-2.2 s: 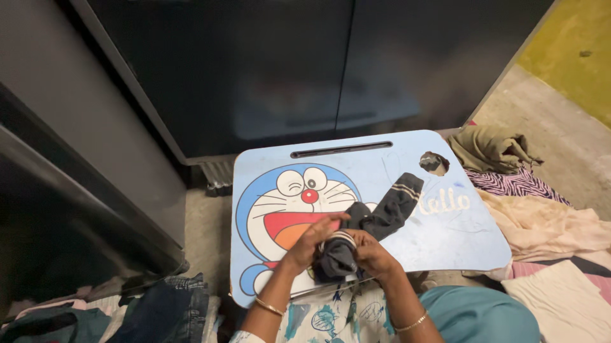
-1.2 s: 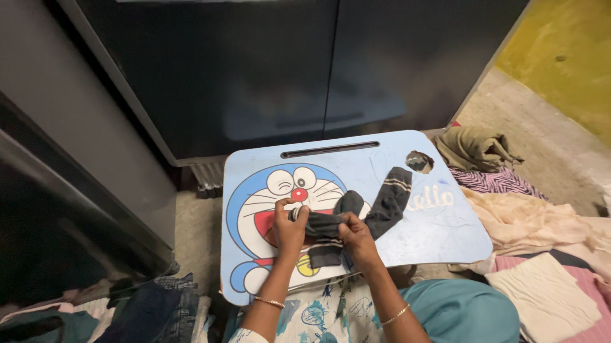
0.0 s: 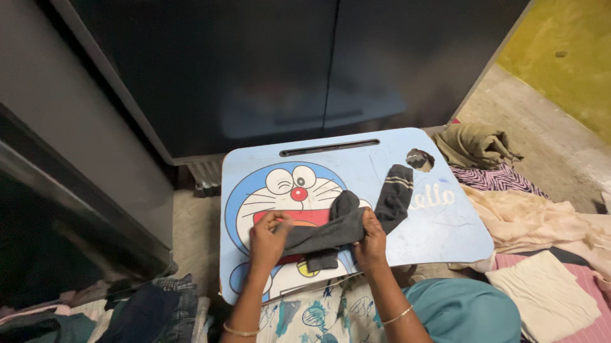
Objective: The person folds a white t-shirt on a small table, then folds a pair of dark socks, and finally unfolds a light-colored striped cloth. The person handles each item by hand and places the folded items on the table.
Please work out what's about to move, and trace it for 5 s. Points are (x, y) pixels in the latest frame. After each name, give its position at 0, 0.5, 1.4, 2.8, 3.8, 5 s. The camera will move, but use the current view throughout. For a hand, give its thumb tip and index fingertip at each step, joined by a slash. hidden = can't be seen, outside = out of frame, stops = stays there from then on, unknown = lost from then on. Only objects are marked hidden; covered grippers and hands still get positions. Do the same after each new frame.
dark sock with striped cuff: (325, 236) (301, 231) (364, 261) (358, 209) (342, 200) (332, 235)
left hand: (288, 222)/(287, 221) (255, 218)/(240, 198) (304, 254)/(302, 221) (291, 224)/(288, 218) (281, 171)/(287, 177) (274, 229)/(262, 217)
right hand: (368, 211)/(357, 212) (343, 221)/(339, 227) (380, 213)/(368, 216) (382, 219)/(385, 209) (405, 207)/(394, 212) (389, 230)/(379, 227)

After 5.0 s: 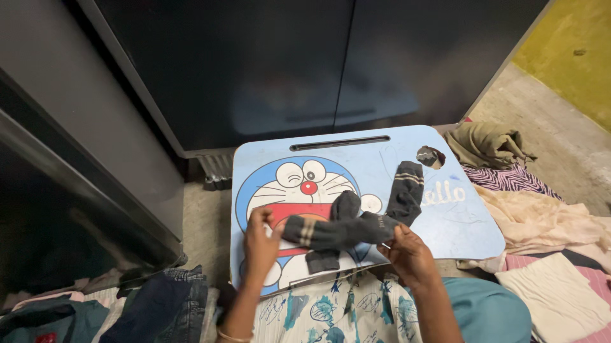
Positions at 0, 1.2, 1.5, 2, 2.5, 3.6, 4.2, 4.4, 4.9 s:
dark sock with striped cuff: (341, 232) (362, 245) (362, 240) (344, 248) (340, 223) (312, 214) (309, 203) (313, 188) (280, 193)
left hand: (282, 225)/(271, 213) (337, 224)/(332, 219) (352, 243)/(347, 221) (325, 216)/(324, 219) (324, 202)/(322, 192) (301, 222)/(304, 206) (303, 199)/(294, 186) (316, 211)/(312, 200) (305, 239)/(305, 219)
right hand: (398, 229)/(388, 225) (379, 217)/(380, 212) (375, 213)/(379, 211) (382, 227)/(385, 218) (358, 203)/(351, 195) (322, 210)/(320, 208) (326, 194)/(325, 181) (319, 209)/(311, 188) (375, 226)/(376, 218)

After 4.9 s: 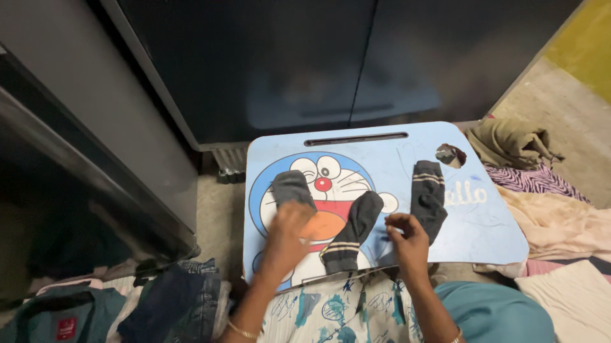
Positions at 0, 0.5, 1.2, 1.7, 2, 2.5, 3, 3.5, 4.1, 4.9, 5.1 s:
dark sock with striped cuff: (292, 192) (292, 205) stops
dark sock with striped cuff: (353, 232) (368, 242) (368, 270) (370, 279) (363, 292) (369, 295) (370, 287) (351, 283) (385, 284) (393, 281) (385, 286)
left hand: (316, 238)/(316, 218) (343, 259)/(341, 256) (355, 284)/(349, 269) (346, 292)/(358, 280) (328, 263)/(328, 254) (350, 290)/(351, 276) (345, 284)/(343, 271) (313, 254)/(313, 238) (339, 266)/(342, 255) (347, 264)/(343, 232) (346, 258)/(333, 222)
right hand: (387, 228)/(388, 219) (347, 267)/(356, 255) (366, 272)/(362, 262) (369, 266)/(371, 263) (354, 292)/(352, 283) (364, 276)/(365, 266) (366, 259)/(371, 259) (342, 292)/(341, 282) (359, 278)/(354, 270) (354, 263)/(364, 253) (357, 266)/(362, 245)

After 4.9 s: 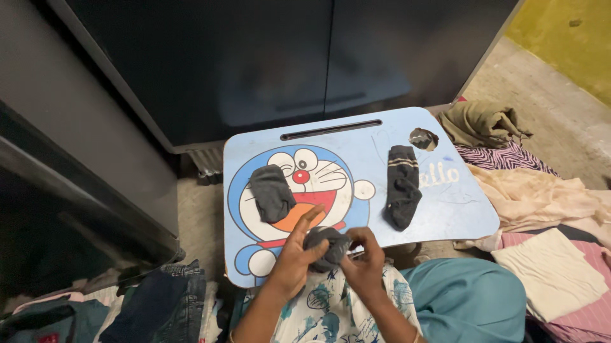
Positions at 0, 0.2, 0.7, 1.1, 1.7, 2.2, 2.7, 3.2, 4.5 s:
dark sock with striped cuff: (327, 248) (329, 253) (318, 240) (317, 239) (325, 243) (318, 237) (380, 242) (337, 259) (332, 241)
left hand: (329, 250)/(324, 220) (328, 244)/(315, 211) (322, 260)/(302, 206) (304, 232)/(298, 217) (295, 238)/(293, 221) (263, 236)/(277, 223) (209, 225)/(203, 215) (340, 243)/(341, 237) (317, 236)/(315, 232)
right hand: (337, 249)/(346, 238) (340, 252)/(344, 231) (329, 245)/(336, 237) (345, 233)/(347, 234) (354, 232)/(355, 231) (368, 230)/(369, 228) (405, 220)/(407, 215) (364, 243)/(361, 221) (347, 242)/(347, 237)

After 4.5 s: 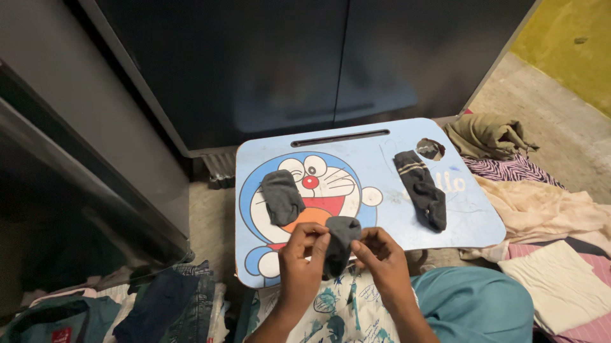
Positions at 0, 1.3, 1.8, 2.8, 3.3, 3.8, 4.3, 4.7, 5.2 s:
dark sock with striped cuff: (340, 243) (362, 241) (352, 240) (364, 254) (362, 236) (361, 235) (358, 248) (344, 248) (345, 227)
left hand: (327, 237)/(324, 234) (351, 254)/(338, 238) (328, 239)/(315, 238) (354, 282)/(355, 260) (316, 245)/(305, 232) (309, 241)/(300, 223) (299, 257)/(307, 244) (285, 246)/(285, 210) (286, 228)/(283, 218)
right hand: (355, 245)/(355, 240) (376, 242)/(377, 231) (372, 240)/(374, 236) (387, 218)/(387, 213) (428, 210)/(424, 209) (427, 214)/(420, 216) (412, 218)/(409, 221) (403, 220)/(399, 223) (408, 217)/(403, 212)

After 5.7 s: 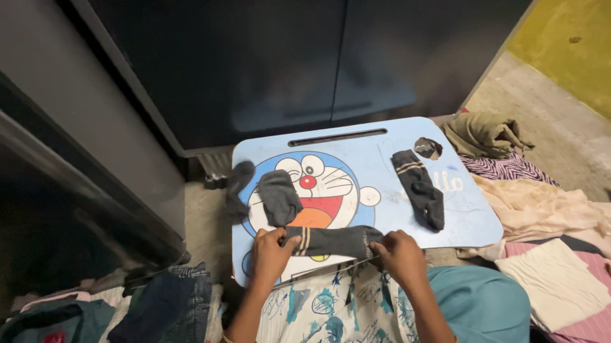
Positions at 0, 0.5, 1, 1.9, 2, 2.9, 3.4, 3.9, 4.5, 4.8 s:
dark sock with striped cuff: (330, 242) (337, 224) (316, 222) (323, 239) (322, 238) (359, 228) (361, 226) (350, 232) (346, 237) (344, 245)
left hand: (298, 236)/(284, 237) (306, 235)/(297, 218) (295, 235)/(287, 222) (303, 245)/(294, 238) (306, 241)/(299, 234) (340, 239)/(334, 222) (340, 231)/(343, 225) (332, 226)/(328, 221) (324, 227)/(327, 209) (325, 237)/(320, 213)
right hand: (376, 241)/(387, 245) (384, 233)/(383, 220) (355, 213)/(367, 213) (330, 227)/(325, 215) (336, 224)/(330, 214) (381, 228)/(372, 211) (369, 207)/(372, 207) (374, 202)/(369, 208) (362, 225)/(375, 193) (345, 224)/(347, 219)

